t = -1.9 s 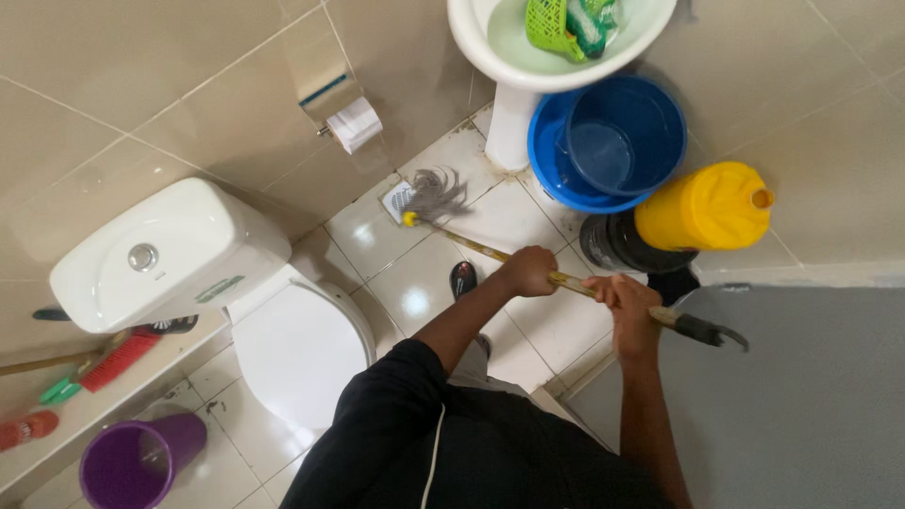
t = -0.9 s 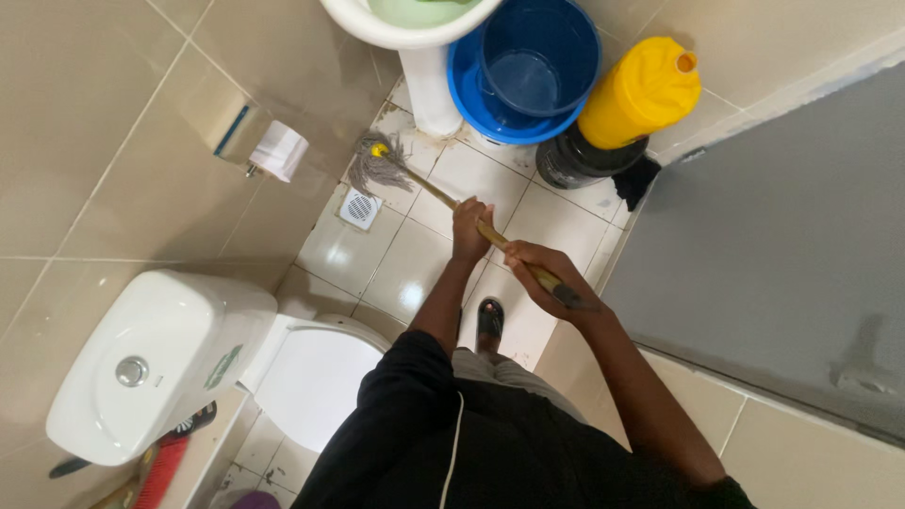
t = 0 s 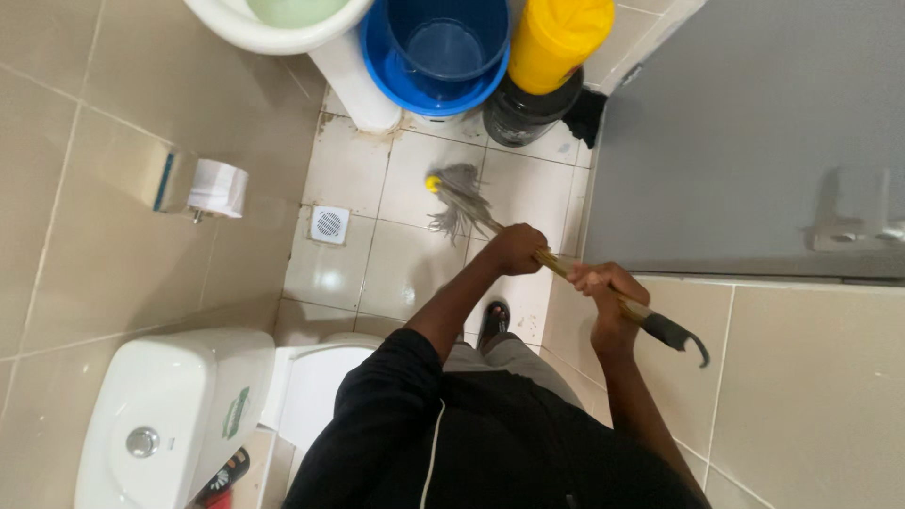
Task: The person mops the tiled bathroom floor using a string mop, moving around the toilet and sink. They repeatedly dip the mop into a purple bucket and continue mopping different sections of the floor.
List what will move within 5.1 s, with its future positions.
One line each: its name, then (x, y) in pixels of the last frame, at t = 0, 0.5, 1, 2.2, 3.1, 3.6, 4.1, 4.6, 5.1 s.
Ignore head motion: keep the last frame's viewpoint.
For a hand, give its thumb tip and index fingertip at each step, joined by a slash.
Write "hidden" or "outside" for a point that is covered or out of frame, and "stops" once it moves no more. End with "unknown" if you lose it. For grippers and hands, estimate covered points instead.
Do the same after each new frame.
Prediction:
string mop with wooden handle: (506, 235) (484, 269) (652, 305) outside outside (640, 470) outside outside outside
left hand: (540, 262)/(535, 258) (537, 266)/(529, 273) (652, 322)/(635, 321) (557, 506)/outside outside (585, 443)/(590, 439) outside outside outside
right hand: (595, 279)/(587, 293) (593, 281)/(604, 302) (667, 389)/(675, 406) outside outside outside outside outside outside

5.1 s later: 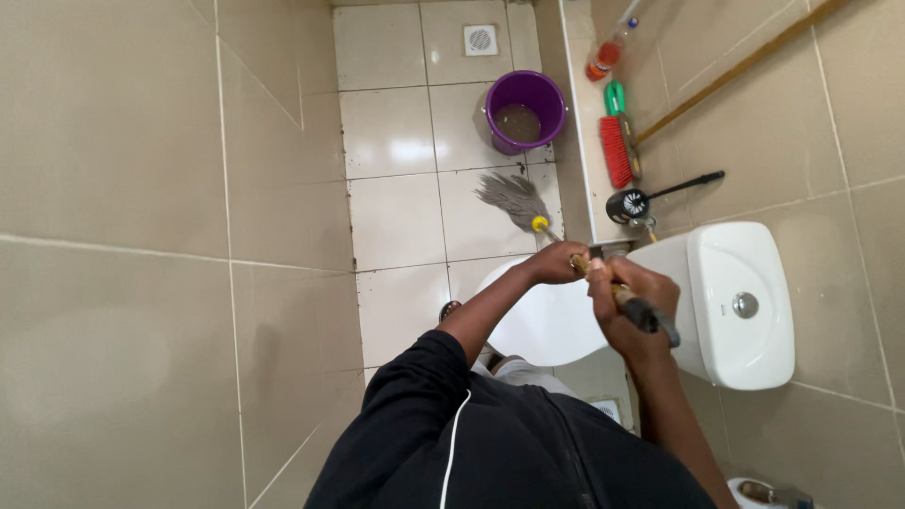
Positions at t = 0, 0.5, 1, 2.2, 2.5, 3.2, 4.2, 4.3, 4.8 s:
string mop with wooden handle: (568, 254) (503, 259) (440, 290) (521, 135) (589, 150) (443, 78) outside outside outside
left hand: (594, 270)/(582, 265) (534, 263)/(527, 258) (483, 295)/(467, 294) (556, 163)/(548, 165) (609, 189)/(592, 189) (458, 125)/(456, 117) outside outside outside
right hand: (592, 261)/(595, 280) (590, 236)/(582, 257) (524, 241)/(532, 258) (636, 100)/(614, 129) (647, 146)/(620, 176) (503, 101)/(493, 123) outside outside outside

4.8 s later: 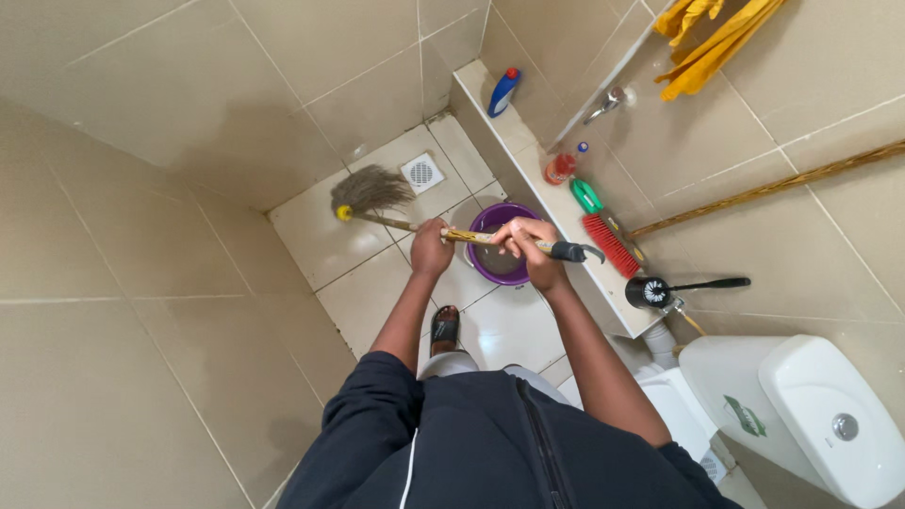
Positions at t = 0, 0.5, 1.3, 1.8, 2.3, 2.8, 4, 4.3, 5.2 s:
string mop with wooden handle: (419, 229) (478, 273) (589, 423) outside outside outside outside outside outside
left hand: (455, 229)/(447, 231) (494, 275)/(490, 266) (595, 405)/(587, 395) (653, 489)/(648, 480) (518, 494)/(508, 483) outside outside outside outside
right hand: (516, 221)/(501, 242) (539, 295)/(526, 311) (718, 494)/(707, 508) outside outside outside outside outside outside

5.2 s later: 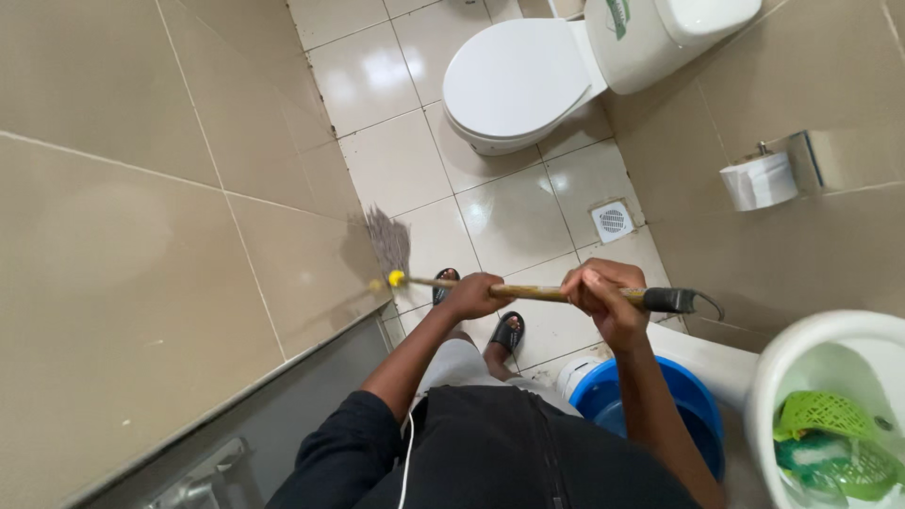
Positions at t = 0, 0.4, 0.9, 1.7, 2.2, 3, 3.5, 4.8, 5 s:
string mop with wooden handle: (470, 287) (504, 322) (638, 329) (464, 363) (645, 417) (566, 388) (595, 332) (778, 355) (729, 319)
left hand: (508, 303)/(496, 297) (515, 328)/(509, 322) (624, 333)/(626, 327) (484, 367)/(492, 349) (615, 408)/(634, 393) (568, 389)/(566, 372) (577, 328)/(573, 316) (725, 367)/(726, 364) (690, 335)/(693, 328)
right hand: (588, 277)/(567, 294) (637, 399)/(624, 403) (787, 487)/(756, 495) (616, 445)/(586, 453) outside (749, 469)/(732, 464) (752, 411)/(734, 427) outside (896, 466)/(854, 447)

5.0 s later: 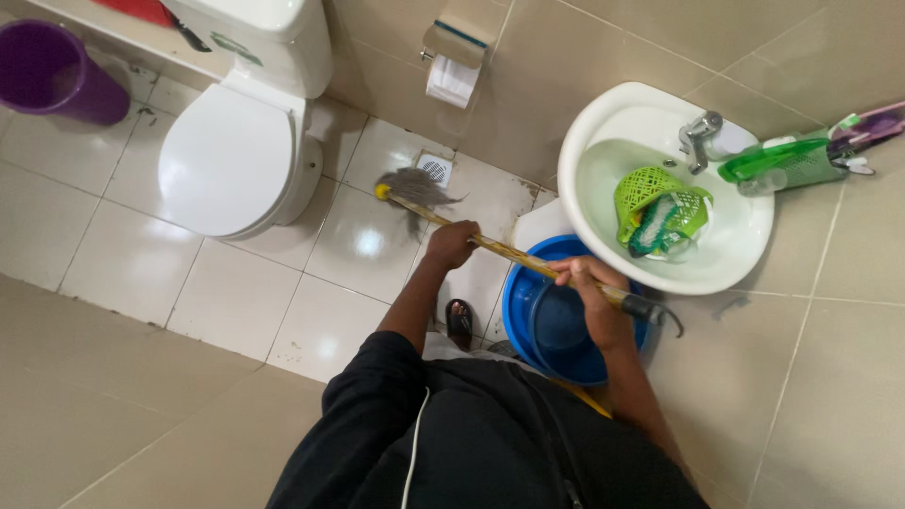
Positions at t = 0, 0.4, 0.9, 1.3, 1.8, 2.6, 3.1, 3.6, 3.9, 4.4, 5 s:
string mop with wooden handle: (452, 228) (334, 324) (322, 327) (154, 312) (21, 354) outside outside outside outside outside outside
left hand: (477, 245)/(474, 238) (370, 308)/(357, 305) (375, 293)/(370, 297) (241, 282)/(232, 279) (118, 316)/(104, 311) outside outside outside outside outside outside
right hand: (576, 261)/(555, 266) (420, 305)/(413, 320) (370, 401)/(394, 400) (181, 345)/(184, 350) outside outside outside outside outside outside outside

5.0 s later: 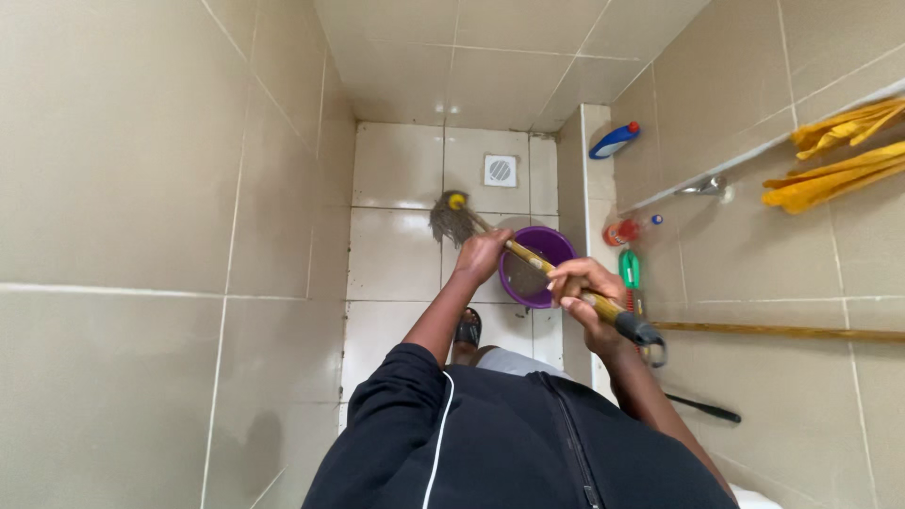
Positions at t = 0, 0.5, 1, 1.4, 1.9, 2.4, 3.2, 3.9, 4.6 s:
string mop with wooden handle: (495, 236) (460, 210) (472, 148) (518, 102) (601, 132) (478, 155) (534, 223) (529, 286) (695, 345)
left hand: (506, 247)/(509, 239) (483, 223)/(474, 215) (476, 186)/(476, 173) (530, 132)/(509, 108) (588, 176)/(598, 165) (483, 187)/(484, 176) (525, 248)/(533, 244) (530, 322)/(532, 312) (579, 276)/(585, 275)
right hand: (567, 298)/(558, 277) (591, 147)/(569, 148) (584, 54)/(553, 95) (599, 101)/(589, 117) (699, 161)/(661, 162) (585, 191)/(561, 202) (585, 283)/(574, 292) (684, 328)/(660, 345) (781, 347)/(762, 365)

